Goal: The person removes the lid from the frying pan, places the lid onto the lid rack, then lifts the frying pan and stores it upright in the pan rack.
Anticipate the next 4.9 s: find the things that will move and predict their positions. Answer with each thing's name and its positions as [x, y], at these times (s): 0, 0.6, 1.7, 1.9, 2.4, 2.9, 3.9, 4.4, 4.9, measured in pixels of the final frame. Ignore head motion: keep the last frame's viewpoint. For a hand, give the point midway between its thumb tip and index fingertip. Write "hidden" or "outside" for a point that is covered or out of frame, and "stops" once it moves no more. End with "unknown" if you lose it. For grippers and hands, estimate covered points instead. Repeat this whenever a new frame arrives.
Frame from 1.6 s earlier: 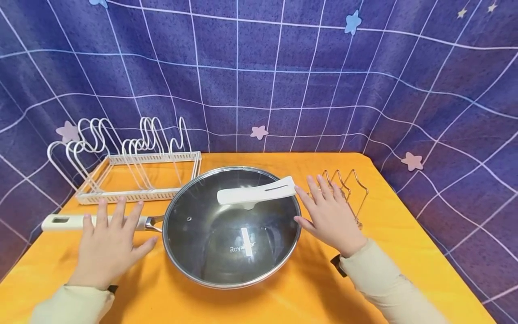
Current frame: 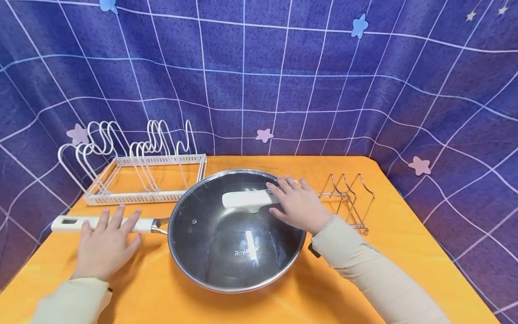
right hand: [263, 196] [263, 195] [257, 201] [256, 204] [258, 207] [261, 210] [257, 211] [258, 211] [262, 212]

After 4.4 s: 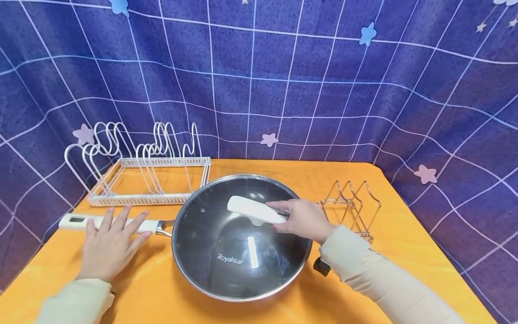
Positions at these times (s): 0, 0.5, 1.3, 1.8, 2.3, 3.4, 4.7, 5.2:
glass pan lid with white handle: [242, 236] [243, 237] [243, 237] [242, 234] [243, 228] [250, 203] [298, 186] [317, 180]
left hand: [144, 222] [142, 223] [143, 225] [143, 225] [143, 225] [142, 225] [183, 225] [195, 223]
right hand: [263, 216] [267, 217] [268, 218] [269, 218] [273, 216] [283, 202] [323, 191] [339, 184]

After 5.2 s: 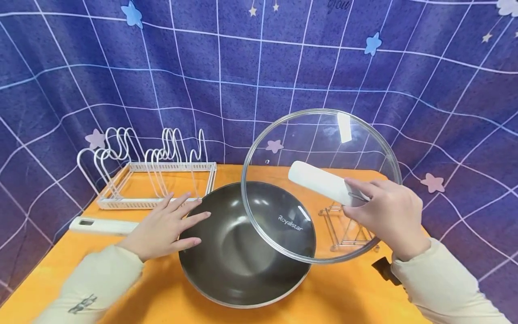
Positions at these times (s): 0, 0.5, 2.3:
glass pan lid with white handle: [321, 185] [358, 180] [432, 175]
left hand: [201, 227] [219, 230] [279, 231]
right hand: [343, 190] [374, 183] [441, 181]

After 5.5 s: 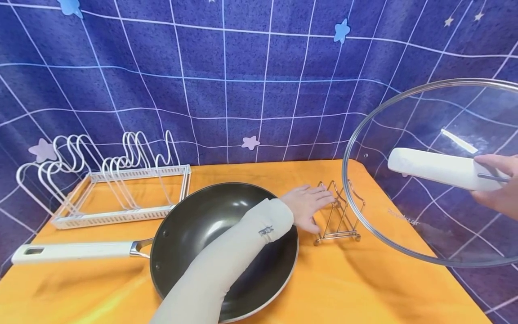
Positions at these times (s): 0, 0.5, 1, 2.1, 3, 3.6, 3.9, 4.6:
glass pan lid with white handle: hidden hidden hidden [441, 178] [436, 188] [430, 190] [428, 193] [425, 195]

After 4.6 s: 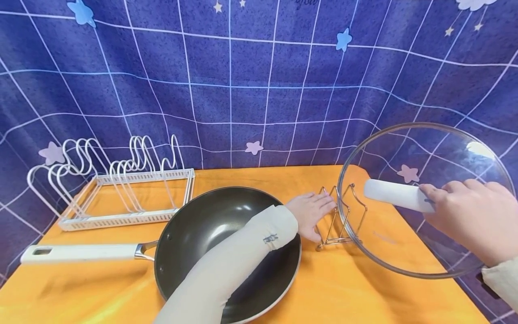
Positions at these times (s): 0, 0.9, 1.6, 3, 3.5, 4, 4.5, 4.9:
glass pan lid with white handle: [427, 200] [424, 203] [415, 197] [391, 185] [388, 183] [384, 183] [379, 183] [374, 183]
right hand: [423, 201] [421, 205] [408, 201] [380, 188] [379, 184] [371, 185] [364, 184] [357, 187]

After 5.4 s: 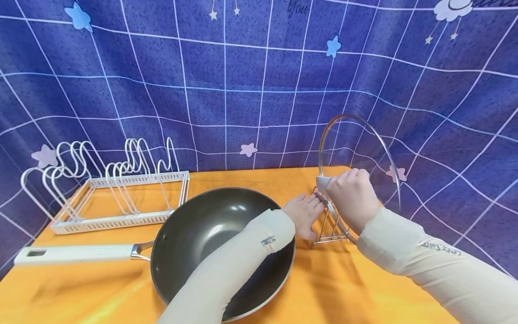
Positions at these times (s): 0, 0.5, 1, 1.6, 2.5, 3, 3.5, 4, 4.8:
left hand: [315, 220] [315, 221] [315, 220] [288, 217] [254, 222] [204, 229] [160, 232] [131, 250] [143, 253]
right hand: [341, 184] [340, 187] [332, 187] [314, 224] [288, 236] [288, 240] [287, 243] [283, 241] [283, 252]

